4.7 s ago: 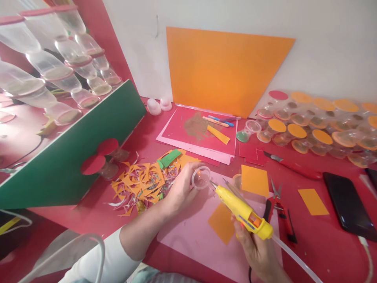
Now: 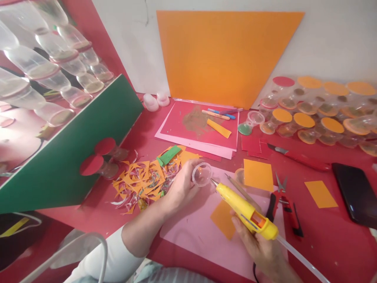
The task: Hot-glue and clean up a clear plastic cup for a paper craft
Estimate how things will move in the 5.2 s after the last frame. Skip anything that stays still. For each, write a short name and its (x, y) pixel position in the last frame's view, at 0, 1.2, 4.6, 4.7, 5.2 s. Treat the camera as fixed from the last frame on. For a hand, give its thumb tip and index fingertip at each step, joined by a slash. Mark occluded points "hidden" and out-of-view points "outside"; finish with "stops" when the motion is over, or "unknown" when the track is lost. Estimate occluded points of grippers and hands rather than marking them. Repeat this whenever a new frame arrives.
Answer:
left hand: (206, 177)/(204, 165) (203, 178)/(204, 164) (205, 177)/(203, 172) stops

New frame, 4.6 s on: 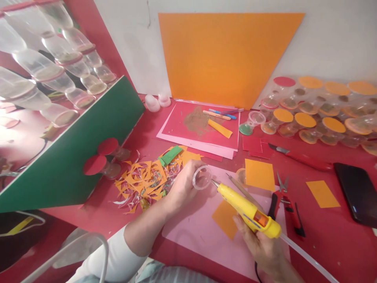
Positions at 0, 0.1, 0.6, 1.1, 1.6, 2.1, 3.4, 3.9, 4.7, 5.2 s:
clear plastic cup: (202, 178) (202, 179) (202, 178) (203, 178) (202, 175) (202, 175) (208, 209) (203, 198) stops
yellow hot glue gun: (247, 209) (247, 209) (247, 210) (248, 207) (246, 205) (246, 206) (244, 188) (231, 180) (228, 177) (228, 178)
long translucent glue stick: (308, 258) (309, 258) (306, 259) (318, 268) outside outside (333, 282) (322, 277) outside outside
left hand: (207, 177)/(205, 171) (208, 178)/(207, 175) (207, 177)/(205, 173) (207, 178)/(206, 170) (206, 176)/(205, 169) (208, 177)/(205, 168) (234, 220)/(220, 199) (227, 209)/(209, 190) (225, 204)/(212, 189) (225, 207)/(213, 191)
right hand: (238, 217)/(233, 209) (237, 218)/(233, 209) (236, 216)/(233, 208) (236, 214)/(232, 211) (236, 212)/(233, 194) (236, 213)/(236, 195) (235, 204)/(220, 187) (267, 224)/(255, 188) (271, 217)/(272, 211) (284, 215)/(271, 220)

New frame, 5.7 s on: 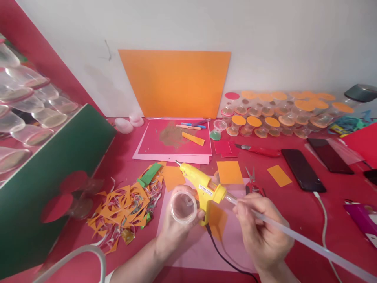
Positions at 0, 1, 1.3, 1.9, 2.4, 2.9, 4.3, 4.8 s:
yellow hot glue gun: (203, 185) (200, 183) (202, 184) (207, 188) (212, 191) (210, 191) (204, 187) (202, 186)
long translucent glue stick: (297, 237) (269, 229) (278, 228) (265, 237) (266, 242) (264, 241) (265, 234) (255, 231)
left hand: (203, 212)/(192, 199) (201, 208)/(191, 186) (202, 211)/(192, 188) (201, 213)/(194, 191) (207, 215)/(199, 193) (206, 215)/(199, 192) (201, 209)/(192, 189) (200, 211)/(191, 190)
right hand: (238, 203)/(236, 209) (231, 205)/(225, 202) (237, 204)/(231, 200) (231, 207)/(228, 196) (222, 220)/(223, 195) (220, 204)/(220, 195) (231, 207)/(226, 206) (227, 202)/(224, 203)

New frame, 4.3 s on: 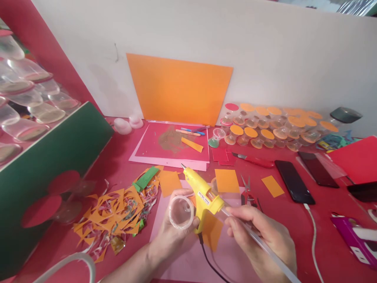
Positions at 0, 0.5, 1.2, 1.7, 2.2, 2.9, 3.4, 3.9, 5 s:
clear plastic cup: (181, 213) (181, 212) (179, 209) (180, 211) (177, 206) (179, 209) (191, 223) (188, 210) (179, 190)
yellow hot glue gun: (203, 195) (201, 193) (195, 189) (196, 191) (194, 186) (196, 188) (216, 207) (238, 198) (225, 219)
long translucent glue stick: (263, 245) (253, 242) (257, 236) (263, 239) (253, 234) (257, 235) (261, 259) (285, 250) (268, 247)
left hand: (199, 217)/(191, 196) (198, 219)/(189, 197) (199, 212)/(188, 201) (198, 214)/(188, 201) (196, 209)/(185, 191) (197, 214)/(187, 194) (210, 236)/(198, 214) (206, 220)/(194, 207) (184, 192)/(179, 183)
right hand: (230, 216)/(224, 215) (227, 211)/(224, 212) (228, 213)/(226, 206) (228, 212)/(227, 209) (231, 217)/(230, 211) (233, 215)/(231, 209) (208, 227)/(204, 207) (228, 204)/(217, 198) (223, 234)/(207, 233)

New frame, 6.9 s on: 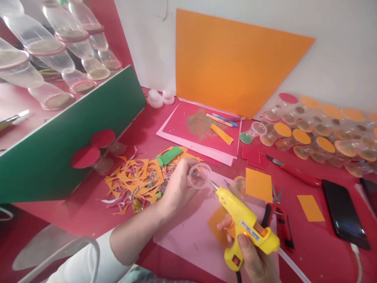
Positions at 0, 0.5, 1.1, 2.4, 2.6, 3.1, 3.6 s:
clear plastic cup: (199, 176) (201, 178) (200, 176) (204, 177) (205, 179) (208, 181) (209, 181)
left hand: (205, 176)/(197, 169) (206, 179)/(200, 170) (206, 178)/(200, 170) (205, 179)/(205, 165) (204, 179)/(206, 170) (204, 181)/(211, 172) (201, 182)/(212, 170)
right hand: (235, 230)/(221, 227) (237, 228)/(222, 226) (232, 227)/(221, 230) (237, 224)/(226, 229) stops

